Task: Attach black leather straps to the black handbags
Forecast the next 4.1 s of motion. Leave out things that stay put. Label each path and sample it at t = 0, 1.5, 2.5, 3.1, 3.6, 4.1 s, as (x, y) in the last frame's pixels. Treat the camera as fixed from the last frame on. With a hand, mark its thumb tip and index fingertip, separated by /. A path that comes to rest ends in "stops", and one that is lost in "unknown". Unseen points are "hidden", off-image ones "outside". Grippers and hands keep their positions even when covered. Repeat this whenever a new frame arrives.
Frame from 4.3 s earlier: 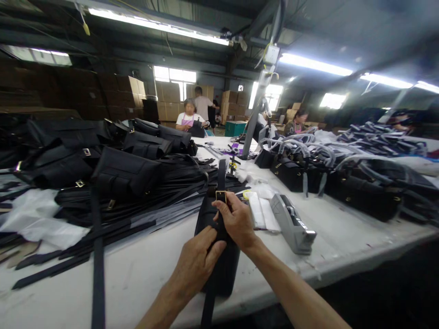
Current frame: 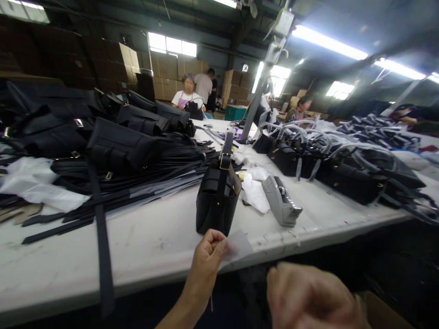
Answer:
translucent plastic sleeve: (232, 249) (176, 289) (198, 273) (209, 232) (205, 253) (210, 249)
left hand: (229, 238)/(225, 245) (179, 274)/(181, 278) (203, 252)/(203, 254) (213, 207)/(212, 212) (211, 212)/(214, 217) (207, 220)/(212, 226)
right hand: (287, 315)/(290, 322) (212, 237)/(213, 241) (208, 237)/(206, 236) (218, 208)/(218, 216) (213, 206)/(217, 217) (216, 201)/(221, 216)

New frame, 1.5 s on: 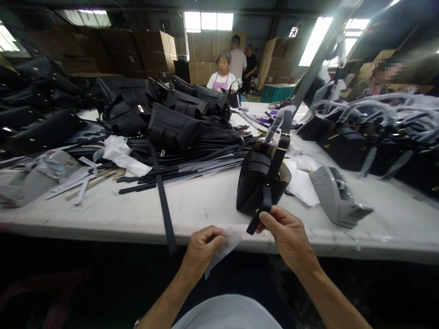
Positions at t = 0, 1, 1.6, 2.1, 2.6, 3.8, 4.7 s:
translucent plastic sleeve: (224, 249) (243, 242) (254, 210) (250, 227) (256, 225) (253, 203) (255, 205)
left hand: (226, 238)/(227, 242) (247, 226)/(246, 228) (258, 188)/(256, 193) (255, 192)/(259, 198) (253, 198)/(257, 205) (263, 192)/(255, 202) (263, 194)/(255, 202)
right hand: (260, 214)/(259, 218) (255, 213)/(250, 213) (265, 189)/(263, 198) (260, 186)/(262, 198) (263, 182)/(267, 197) (353, 191)/(356, 203) (360, 209)/(356, 212)

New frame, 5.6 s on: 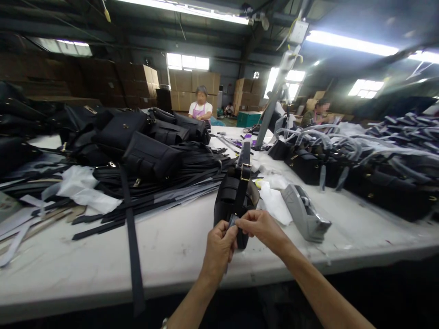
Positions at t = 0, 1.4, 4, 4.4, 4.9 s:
black leather handbag with buckled strap: (236, 206) (235, 204) (227, 207) (229, 212) (226, 216)
translucent plastic sleeve: (231, 234) (233, 235) (186, 205) hidden hidden
right hand: (237, 221)/(243, 228) (243, 225)/(233, 232) (253, 196)/(258, 194) (255, 225)/(261, 223) (238, 235)/(241, 243)

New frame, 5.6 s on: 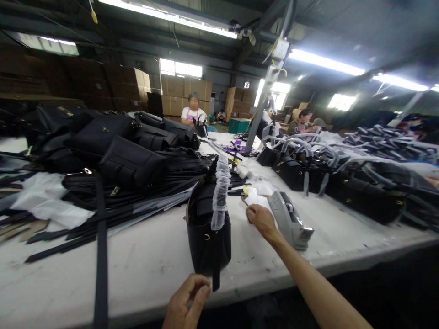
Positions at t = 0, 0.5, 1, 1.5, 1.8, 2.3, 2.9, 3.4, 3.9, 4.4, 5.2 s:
black leather handbag with buckled strap: (209, 226) (209, 226) (209, 226) (209, 226) (210, 222) (208, 225) (209, 225) (209, 226) (208, 227) (209, 216) (207, 220)
translucent plastic sleeve: (257, 203) (233, 319) (215, 328) (197, 323) (182, 328) outside outside outside (197, 321) (210, 282) (219, 291)
left hand: (208, 286)/(210, 291) (229, 281)/(224, 278) (223, 301)/(212, 318) (200, 302)/(194, 318) (186, 312)/(184, 324) (191, 316)/(194, 320) (196, 318)/(199, 321) outside (203, 287)/(201, 303) (209, 234)/(210, 243) (211, 259)/(220, 250)
right hand: (245, 209)/(246, 212) (231, 282)/(228, 288) (220, 296)/(222, 306) (215, 278)/(220, 283) (218, 274)/(218, 276) (212, 279)/(211, 279) (209, 280)/(210, 286) (208, 284)/(207, 283) (211, 273)/(207, 268) (220, 246)/(217, 250) (214, 232)/(219, 246)

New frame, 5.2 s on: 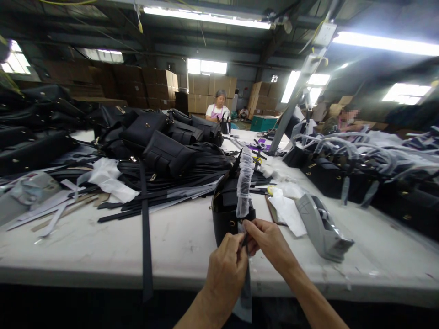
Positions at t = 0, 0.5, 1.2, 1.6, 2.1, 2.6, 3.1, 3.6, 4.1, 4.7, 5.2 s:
black leather handbag with buckled strap: (233, 210) (232, 213) (232, 209) (234, 215) (231, 214) (229, 213) (230, 215) (227, 215) stops
translucent plastic sleeve: (246, 274) (241, 265) (240, 271) (233, 258) (225, 238) (221, 243) (222, 244) (223, 238) (219, 244) (215, 284) (221, 287)
piece of clear tape: hidden hidden hidden hidden hidden hidden (348, 239) (315, 254) (223, 232) (224, 237) (226, 235)
left hand: (238, 245)/(246, 239) (235, 265)/(237, 264) (242, 229)/(242, 242) (241, 226)/(235, 237) (233, 233)/(225, 243) (231, 235)/(224, 246) (230, 232)/(224, 245) (229, 232)/(223, 243) (225, 235)/(223, 246) (222, 235)/(225, 248) (227, 237)/(229, 251)
right hand: (241, 222)/(245, 235) (239, 220)/(245, 231) (240, 222)/(245, 236) (250, 216)/(240, 206) (269, 213)/(263, 211) (333, 219)/(334, 225) (349, 232)/(351, 242) (321, 253)/(323, 263) (225, 231)/(231, 241) (225, 238)/(228, 246) (225, 236)/(234, 242)

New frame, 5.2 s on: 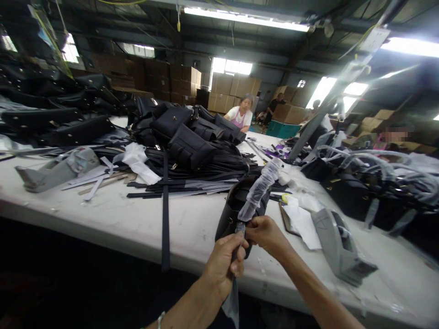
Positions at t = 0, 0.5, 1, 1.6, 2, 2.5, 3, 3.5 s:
translucent plastic sleeve: (234, 274) (237, 270) (239, 243) (239, 246) (239, 241) (241, 240) (231, 261) (233, 255)
left hand: (245, 230)/(245, 244) (245, 232)/(246, 247) (242, 237)/(244, 244) (241, 240)/(245, 244) (241, 239)/(244, 244) (245, 234)/(245, 244) (240, 226)/(240, 239) (240, 224)/(239, 240)
right hand: (240, 230)/(248, 238) (251, 239)/(235, 235) (253, 228)/(254, 234) (245, 229)/(235, 222) (247, 225)/(245, 230) (248, 235)/(251, 245) (249, 237)/(243, 240) (251, 237)/(247, 242)

